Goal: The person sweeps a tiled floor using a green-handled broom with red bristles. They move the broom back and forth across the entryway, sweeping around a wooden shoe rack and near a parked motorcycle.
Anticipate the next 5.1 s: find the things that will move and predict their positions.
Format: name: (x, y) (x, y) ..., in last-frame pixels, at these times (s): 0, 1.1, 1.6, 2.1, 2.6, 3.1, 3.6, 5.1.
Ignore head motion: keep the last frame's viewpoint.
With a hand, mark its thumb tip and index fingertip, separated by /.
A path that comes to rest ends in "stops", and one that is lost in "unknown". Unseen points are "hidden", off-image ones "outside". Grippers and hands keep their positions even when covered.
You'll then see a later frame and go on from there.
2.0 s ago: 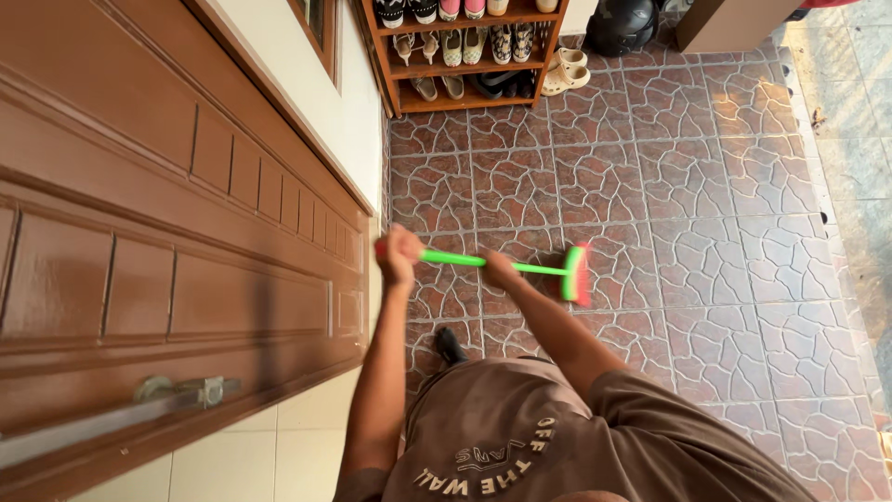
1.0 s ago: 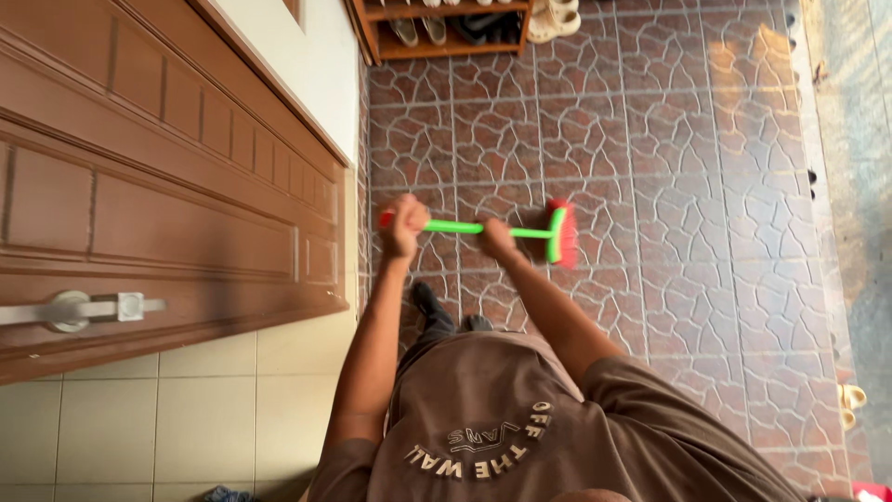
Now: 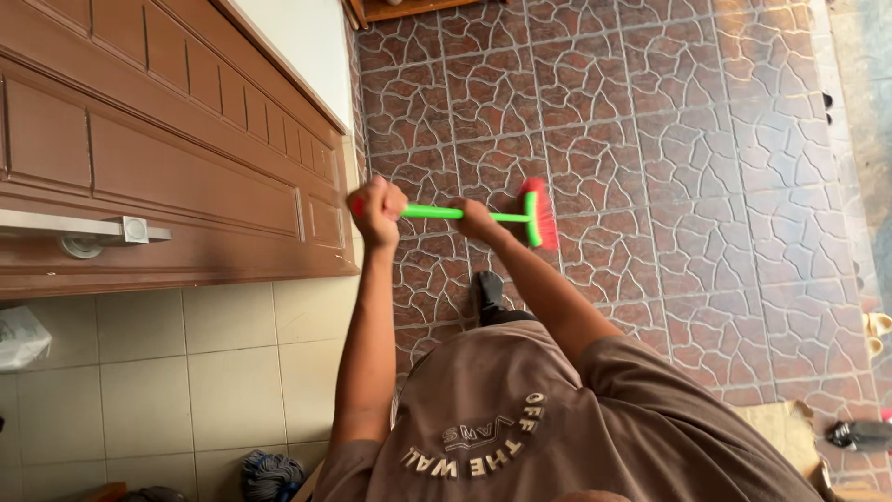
green broom with red bristles: (485, 216) (481, 270) (476, 220) (558, 292) (546, 242) (601, 306) (548, 308) (690, 368)
left hand: (376, 180)/(382, 212) (366, 232)/(370, 264) (350, 250)/(358, 281) (467, 262)/(465, 291) (455, 306)/(457, 334) (520, 305)/(517, 328) (489, 400)/(483, 422) (602, 386)/(601, 410)
right hand: (452, 213)/(445, 209) (449, 258)/(444, 251) (448, 219)/(439, 212) (520, 279)/(508, 267) (495, 253)/(491, 242) (558, 300)/(548, 276) (501, 314)/(498, 307) (639, 364)/(627, 350)

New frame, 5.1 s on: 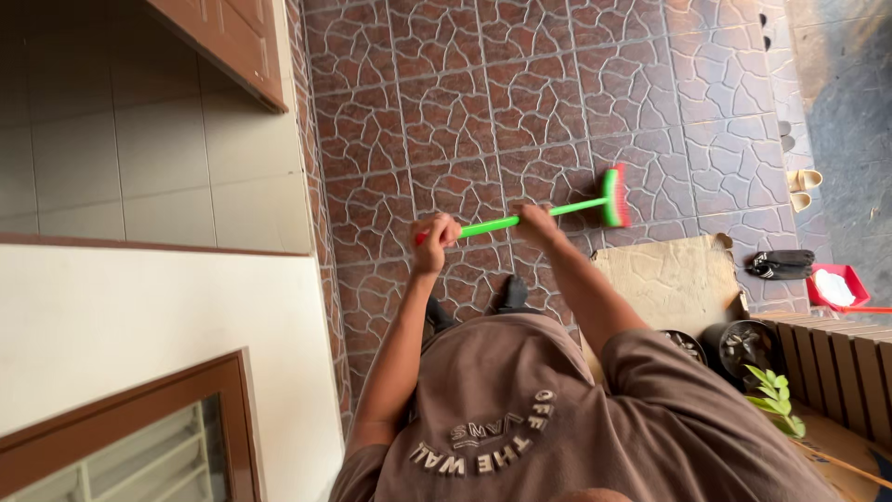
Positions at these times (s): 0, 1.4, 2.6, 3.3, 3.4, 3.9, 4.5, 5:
green broom with red bristles: (544, 213) (468, 134) (430, 123) (569, 106) (543, 106) (501, 223) (538, 225) (514, 376)
left hand: (441, 215)/(442, 239) (349, 152)/(352, 181) (303, 134)/(310, 165) (475, 174)/(487, 195) (474, 193)/(490, 213) (462, 280)/(467, 278) (487, 331)/(504, 340) (452, 481)/(473, 492)
right hand: (514, 225)/(506, 213) (435, 155)/(431, 137) (409, 141)/(401, 122) (538, 140)/(519, 133) (516, 142)/(501, 131) (480, 245)/(465, 246) (520, 250)/(512, 250) (497, 388)/(491, 392)

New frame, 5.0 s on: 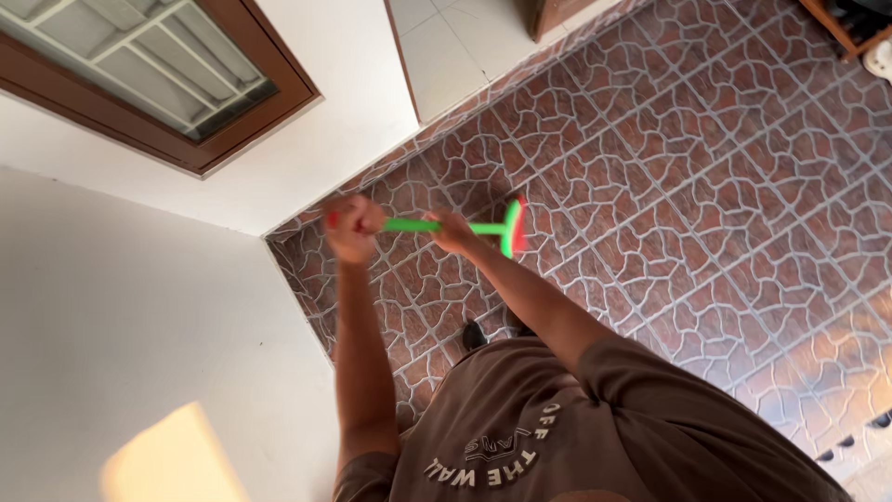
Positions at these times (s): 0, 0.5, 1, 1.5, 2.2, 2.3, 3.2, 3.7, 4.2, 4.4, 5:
green broom with red bristles: (457, 227) (528, 216) (430, 212) (545, 223) (596, 205) (617, 199) (561, 122) (609, 65) (613, 136) (640, 162) (648, 52)
left hand: (355, 199)/(355, 223) (400, 215)/(395, 235) (308, 207)/(314, 234) (417, 233)/(419, 254) (496, 153)/(497, 168) (513, 153)/(514, 169) (480, 27)/(471, 53) outside/(503, 12) (571, 21)/(551, 38) (581, 51)/(557, 70) outside
right hand: (432, 225)/(425, 223) (493, 214)/(492, 207) (410, 212)/(404, 208) (503, 222)/(501, 218) (557, 199)/(549, 190) (577, 193)/(567, 186) (532, 113)/(527, 102) (577, 66)/(580, 51) (589, 119)/(588, 104) (605, 144)/(607, 134) (622, 42)/(632, 22)

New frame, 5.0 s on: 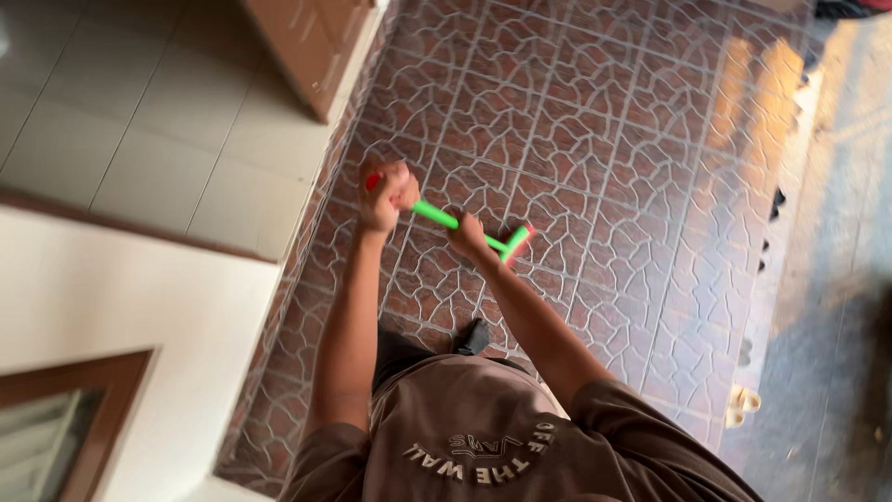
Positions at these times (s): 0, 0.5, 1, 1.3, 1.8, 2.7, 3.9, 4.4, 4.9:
green broom with red bristles: (471, 233) (492, 245) (410, 192) (480, 265) (469, 164) (512, 154) (496, 171) (597, 214) (588, 136)
left hand: (399, 172)/(388, 197) (393, 185)/(389, 208) (322, 110)/(311, 130) (397, 188)/(386, 206) (375, 108)/(362, 129) (421, 118)/(408, 144) (428, 95)/(413, 121) (504, 157)/(492, 181) (551, 47)/(533, 77)
right hand: (448, 222)/(443, 206) (472, 238)/(470, 229) (404, 187)/(401, 174) (466, 257)/(466, 240) (451, 163)/(453, 151) (484, 155)/(490, 138) (472, 166)/(470, 154) (565, 211)/(565, 195) (550, 133)/(545, 122)

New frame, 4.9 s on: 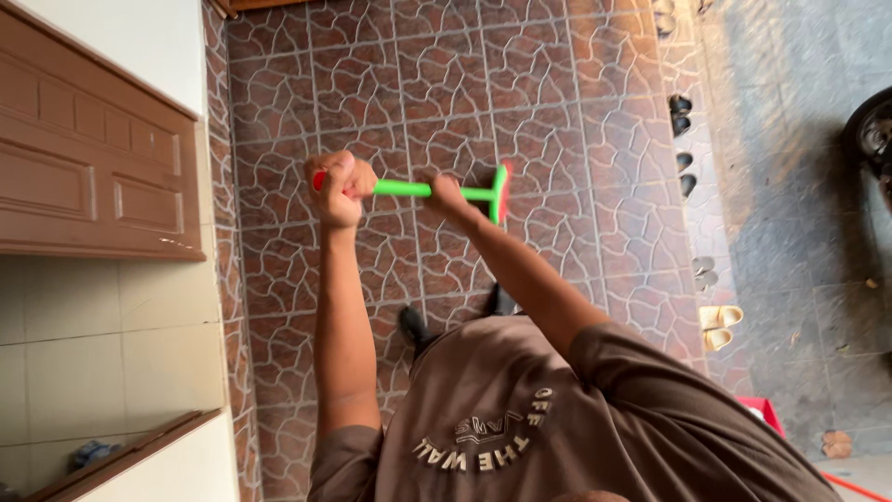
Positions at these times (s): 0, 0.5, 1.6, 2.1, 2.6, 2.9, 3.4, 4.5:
green broom with red bristles: (446, 192) (557, 202) (499, 164) (493, 154) (528, 95) (499, 79) (642, 118) (608, 18)
left hand: (343, 159)/(343, 187) (453, 194)/(450, 223) (369, 143)/(378, 176) (387, 108)/(388, 137) (421, 69)/(414, 104) (411, 32)/(409, 73) (559, 114)/(557, 136) outside/(497, 4)
right hand: (423, 188)/(415, 179) (521, 199)/(517, 188) (474, 169)/(469, 153) (467, 161)/(457, 139) (504, 113)/(499, 95) (470, 99)/(464, 92) (598, 137)/(589, 117) (569, 45)/(566, 11)

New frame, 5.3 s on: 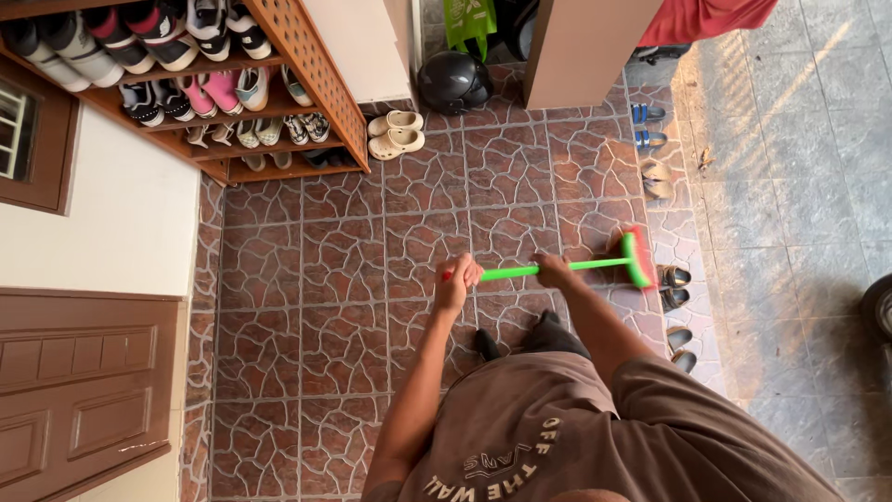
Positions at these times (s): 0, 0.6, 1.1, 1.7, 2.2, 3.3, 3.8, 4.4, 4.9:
green broom with red bristles: (563, 266) (476, 201) (584, 198) (527, 177) (562, 157) (508, 192) (582, 278) (503, 244) (596, 315)
left hand: (466, 255)/(464, 280) (385, 181)/(384, 199) (476, 184)/(474, 208) (451, 144)/(450, 170) (470, 158)/(466, 187) (425, 177)/(428, 185) (501, 237)/(490, 262) (431, 227)/(422, 254) (502, 298)/(497, 320)
right hand: (530, 270)/(524, 247) (449, 210)/(443, 190) (546, 203)/(544, 180) (497, 187)/(486, 160) (527, 167)/(523, 153) (484, 195)/(475, 186) (543, 266)/(541, 262) (474, 238)/(468, 228) (561, 310)/(552, 292)

